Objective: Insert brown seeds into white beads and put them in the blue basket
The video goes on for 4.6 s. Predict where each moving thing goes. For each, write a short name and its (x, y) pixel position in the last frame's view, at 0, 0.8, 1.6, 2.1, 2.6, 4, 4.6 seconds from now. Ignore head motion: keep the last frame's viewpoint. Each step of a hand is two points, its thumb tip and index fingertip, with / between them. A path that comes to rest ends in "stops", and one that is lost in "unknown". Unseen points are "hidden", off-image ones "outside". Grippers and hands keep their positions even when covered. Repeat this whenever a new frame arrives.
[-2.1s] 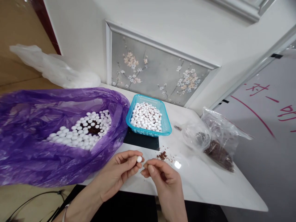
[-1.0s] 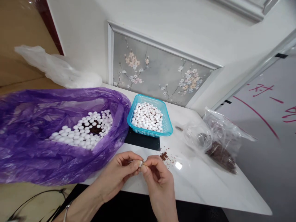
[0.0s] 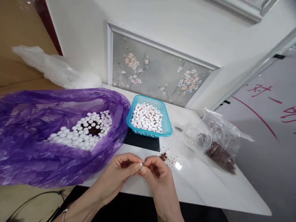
white bead: (141, 165) (138, 161) (135, 148) hidden hidden hidden hidden
left hand: (142, 165)/(142, 164) (139, 164)/(140, 158) (139, 150)/(138, 145) (146, 124)/(148, 115) (82, 130)/(90, 127) (138, 156)/(138, 161) (139, 158)/(139, 162)
right hand: (140, 166)/(145, 168) (146, 166)/(144, 170) (152, 169)/(148, 167) (162, 161)/(157, 161) (165, 162)/(164, 160) (147, 165)/(144, 169) (145, 164)/(142, 169)

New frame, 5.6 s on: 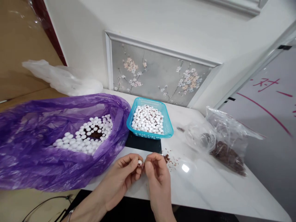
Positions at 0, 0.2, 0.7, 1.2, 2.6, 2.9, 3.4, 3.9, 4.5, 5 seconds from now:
white bead: (140, 163) (139, 161) (134, 166) hidden hidden hidden hidden hidden hidden hidden
white bead: hidden hidden hidden hidden hidden (75, 137) (99, 146) (120, 159) (128, 164) (129, 166)
small brown seed: hidden hidden hidden hidden hidden hidden hidden (143, 167) (132, 166) (132, 166)
left hand: (141, 158)/(141, 163) (139, 160)/(140, 160) (137, 164)/(136, 163) (144, 119)/(143, 109) (78, 147)/(85, 148) (76, 139)/(81, 135) (101, 148)/(101, 141) (120, 154)/(123, 158) (128, 157)/(130, 166) (127, 160)/(130, 168)
right hand: (148, 161)/(147, 161) (156, 160)/(152, 161) (150, 164)/(145, 164) (177, 157)/(171, 155) (150, 165)/(145, 167) (149, 166)/(145, 168) (148, 167)/(145, 169) (147, 167)/(145, 169) (136, 166)/(134, 172) (134, 167)/(132, 176)

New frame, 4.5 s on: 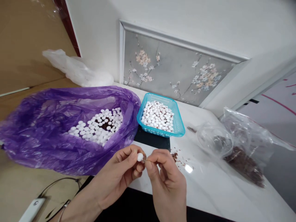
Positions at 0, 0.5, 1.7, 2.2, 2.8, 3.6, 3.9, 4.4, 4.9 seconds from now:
white bead: (140, 157) (140, 160) (141, 145) hidden hidden hidden hidden hidden hidden
white bead: hidden hidden hidden hidden hidden (128, 145) (138, 150) (147, 155) (146, 151)
left hand: (140, 151)/(141, 160) (139, 153)/(141, 161) (145, 148)/(144, 143) (162, 119)/(155, 105) (95, 125)/(103, 123) (129, 141)/(130, 143) (138, 148)/(139, 147) (147, 154)/(147, 151) (145, 150)/(148, 150)
right hand: (148, 160)/(146, 167) (146, 161)/(144, 170) (196, 159)/(193, 161) (179, 159)/(176, 159) (184, 161)/(182, 161) (171, 159)/(168, 159) (166, 160)/(164, 161) (156, 164)/(150, 153) (163, 164)/(159, 160)

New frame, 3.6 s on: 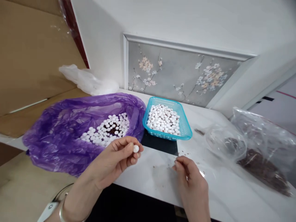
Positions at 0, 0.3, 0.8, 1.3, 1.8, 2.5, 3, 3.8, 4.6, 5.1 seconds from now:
white bead: (136, 149) (146, 153) (154, 158) (153, 155) (155, 150) (158, 161) (158, 163) (158, 160) (163, 161) (163, 162)
small brown seed: hidden hidden hidden hidden (169, 165) (162, 165) (161, 165) (160, 163) (163, 166) (161, 165)
left hand: (137, 145)/(138, 146) (145, 151)/(147, 150) (155, 157)/(155, 154) (153, 153)/(155, 153) (156, 149)/(157, 148) (159, 157)/(161, 158) (159, 161)/(160, 161) (159, 156)/(161, 159) (160, 168)/(168, 158) (159, 165)/(170, 161)
right hand: (179, 162)/(177, 162) (174, 164)/(172, 165) (164, 168)/(157, 156) (171, 167)/(167, 163) (172, 166)/(172, 163) (164, 166)/(163, 171) (164, 165)/(163, 172) (166, 161)/(166, 162) (168, 168)/(166, 170) (166, 166)/(165, 171)

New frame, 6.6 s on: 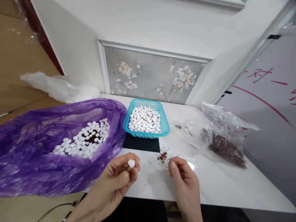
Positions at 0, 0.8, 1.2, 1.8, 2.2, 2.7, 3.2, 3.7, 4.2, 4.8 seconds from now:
white bead: hidden hidden hidden (99, 137) (137, 167) (138, 161) (136, 165) (135, 168) (136, 169) (131, 166)
small brown seed: hidden hidden hidden hidden (163, 161) (141, 164) (139, 168) (138, 168) (139, 167) hidden
left hand: (131, 173)/(133, 159) (145, 126)/(143, 110) (94, 139)/(101, 137) (102, 142)/(102, 135) (137, 168)/(139, 163) (138, 160)/(140, 158) (137, 163)/(138, 162) (136, 167)/(138, 167) (137, 169)/(139, 170) (135, 173)/(136, 165)
right hand: (172, 163)/(170, 165) (170, 166)/(170, 167) (173, 167)/(172, 166) (166, 161)/(163, 162) (165, 162)/(165, 164) (142, 168)/(143, 167) (139, 171)/(138, 173) (137, 171)/(139, 172) (135, 170)/(143, 170) (146, 170)/(146, 175)

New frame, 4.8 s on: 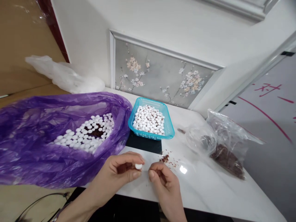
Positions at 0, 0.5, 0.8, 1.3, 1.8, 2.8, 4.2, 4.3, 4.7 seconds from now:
white bead: (138, 166) (142, 152) hidden hidden hidden hidden hidden hidden hidden
left hand: (142, 173)/(143, 165) (144, 151)/(146, 148) (153, 127)/(152, 115) (88, 120)/(91, 114) (81, 135)/(89, 132) (136, 160)/(137, 166) (135, 162)/(140, 166) (136, 167)/(140, 162) (139, 174)/(141, 167)
right hand: (150, 170)/(150, 175) (145, 174)/(144, 180) (153, 172)/(149, 174) (162, 160)/(159, 163) (149, 166)/(146, 168) (142, 168)/(139, 175) (145, 168)/(147, 157) (150, 166)/(150, 159) (146, 168)/(145, 163)

